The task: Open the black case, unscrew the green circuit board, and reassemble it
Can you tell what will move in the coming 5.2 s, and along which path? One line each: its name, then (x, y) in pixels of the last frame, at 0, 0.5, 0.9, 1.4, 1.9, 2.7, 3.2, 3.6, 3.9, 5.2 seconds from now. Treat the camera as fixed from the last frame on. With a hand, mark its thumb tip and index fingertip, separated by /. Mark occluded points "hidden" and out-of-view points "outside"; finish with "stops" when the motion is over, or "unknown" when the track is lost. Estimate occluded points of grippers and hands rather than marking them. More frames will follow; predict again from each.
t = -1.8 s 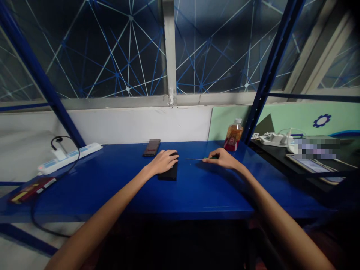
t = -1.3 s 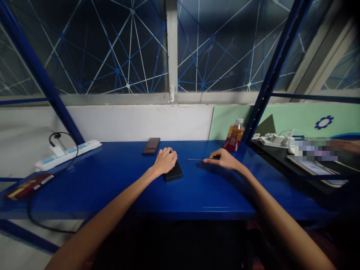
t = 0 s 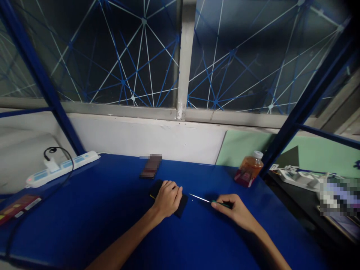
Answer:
green and black screwdriver: (214, 202) (211, 200) (209, 201) stops
right hand: (213, 204)/(224, 213) (212, 201)/(218, 210) (209, 203)/(219, 213) (207, 204)/(217, 213) (210, 206)/(212, 203) (208, 206)/(212, 204) (209, 208)/(212, 201) (208, 205)/(211, 203) (207, 204)/(210, 204) (209, 203)/(213, 207)

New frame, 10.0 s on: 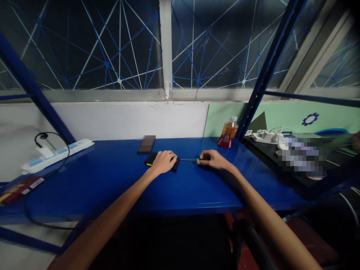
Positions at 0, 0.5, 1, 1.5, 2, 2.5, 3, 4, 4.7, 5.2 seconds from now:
left hand: (177, 156)/(176, 158) (177, 156)/(177, 158) (177, 156)/(176, 158) (177, 156)/(176, 158) (176, 156)/(176, 158) (176, 157)/(176, 158) (177, 156)/(176, 158) (181, 160)/(183, 162) (182, 161)/(185, 160) (174, 154)/(175, 153)

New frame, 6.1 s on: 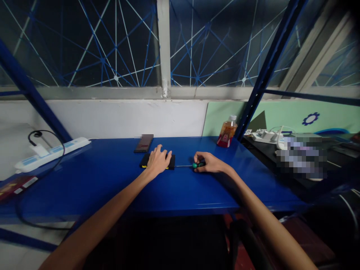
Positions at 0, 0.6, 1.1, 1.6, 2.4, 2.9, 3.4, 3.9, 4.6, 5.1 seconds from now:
right hand: (195, 171)/(197, 164) (194, 165)/(197, 167) (193, 165)/(199, 168) (193, 164)/(200, 168) (192, 169)/(195, 166) (192, 164)/(197, 168) (194, 168)/(199, 167) (194, 169)/(198, 164) stops

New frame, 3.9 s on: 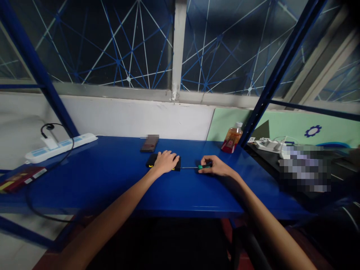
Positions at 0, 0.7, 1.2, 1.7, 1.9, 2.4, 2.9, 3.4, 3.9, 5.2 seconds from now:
right hand: (200, 172)/(203, 167) (200, 171)/(203, 170) (200, 173)/(199, 167) (199, 171)/(202, 170) (200, 172)/(203, 169) (199, 171)/(202, 171) (199, 170)/(205, 175) (199, 174)/(201, 172) (200, 164)/(206, 171) (198, 164)/(203, 168)

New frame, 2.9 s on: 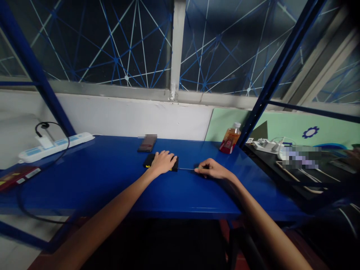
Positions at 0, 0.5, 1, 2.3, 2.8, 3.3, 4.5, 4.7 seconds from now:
right hand: (196, 171)/(203, 176) (196, 175)/(199, 173) (197, 165)/(204, 172) (195, 165)/(201, 169) (195, 165)/(200, 165) stops

